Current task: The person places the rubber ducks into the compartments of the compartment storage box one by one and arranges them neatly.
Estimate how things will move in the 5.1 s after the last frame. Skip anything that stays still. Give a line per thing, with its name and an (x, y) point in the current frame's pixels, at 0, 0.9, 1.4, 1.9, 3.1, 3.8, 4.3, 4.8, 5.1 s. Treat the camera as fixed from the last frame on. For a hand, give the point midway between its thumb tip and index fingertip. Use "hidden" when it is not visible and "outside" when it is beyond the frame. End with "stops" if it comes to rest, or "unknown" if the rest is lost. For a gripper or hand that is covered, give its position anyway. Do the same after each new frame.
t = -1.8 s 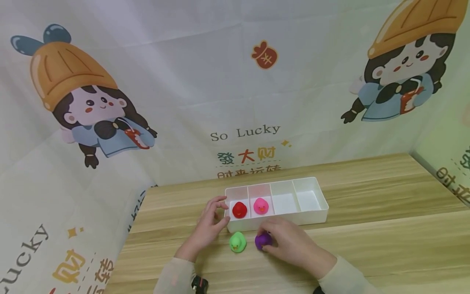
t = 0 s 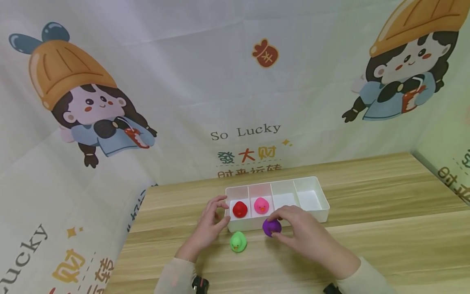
purple rubber duck: (272, 227) (279, 213) (285, 205) (286, 200) (286, 199) (284, 201) stops
right hand: (262, 223) (269, 210) (275, 202) (275, 198) (276, 197) (273, 198) stops

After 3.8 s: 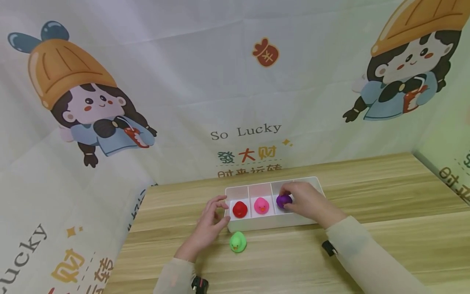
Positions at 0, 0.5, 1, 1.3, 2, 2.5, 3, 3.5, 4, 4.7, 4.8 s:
right hand: (273, 199) (273, 199) (273, 200) (271, 199) (273, 202) (270, 208) (262, 216) (252, 225) (244, 232) (239, 236) (238, 236)

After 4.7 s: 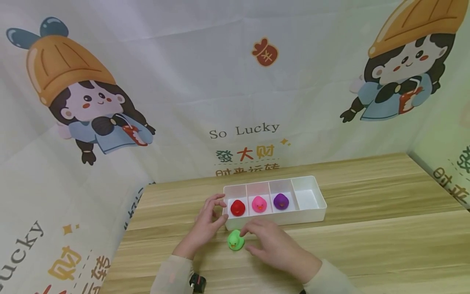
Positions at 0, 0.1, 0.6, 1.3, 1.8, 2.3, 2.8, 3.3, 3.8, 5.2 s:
green rubber duck: (236, 240) (236, 240) (236, 240) (236, 240) (235, 241) (235, 241) (237, 243) (239, 244) (243, 244) (254, 235)
right hand: (237, 234) (236, 234) (230, 235) (227, 235) (227, 235) (226, 235) (228, 236) (230, 237) (234, 238) (246, 231)

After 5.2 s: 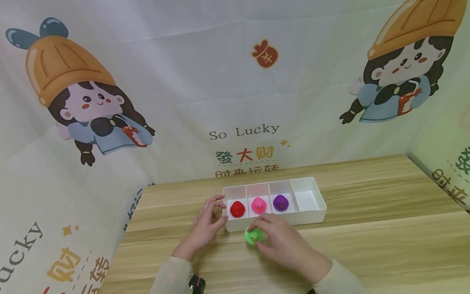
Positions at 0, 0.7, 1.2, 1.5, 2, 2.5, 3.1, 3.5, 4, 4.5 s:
green rubber duck: (253, 236) (258, 231) (261, 228) (263, 226) (272, 221) (283, 215) (293, 210) (299, 206) (305, 202) (309, 199)
right hand: (246, 232) (249, 228) (253, 226) (256, 223) (263, 218) (273, 213) (283, 207) (288, 203) (294, 200) (297, 196)

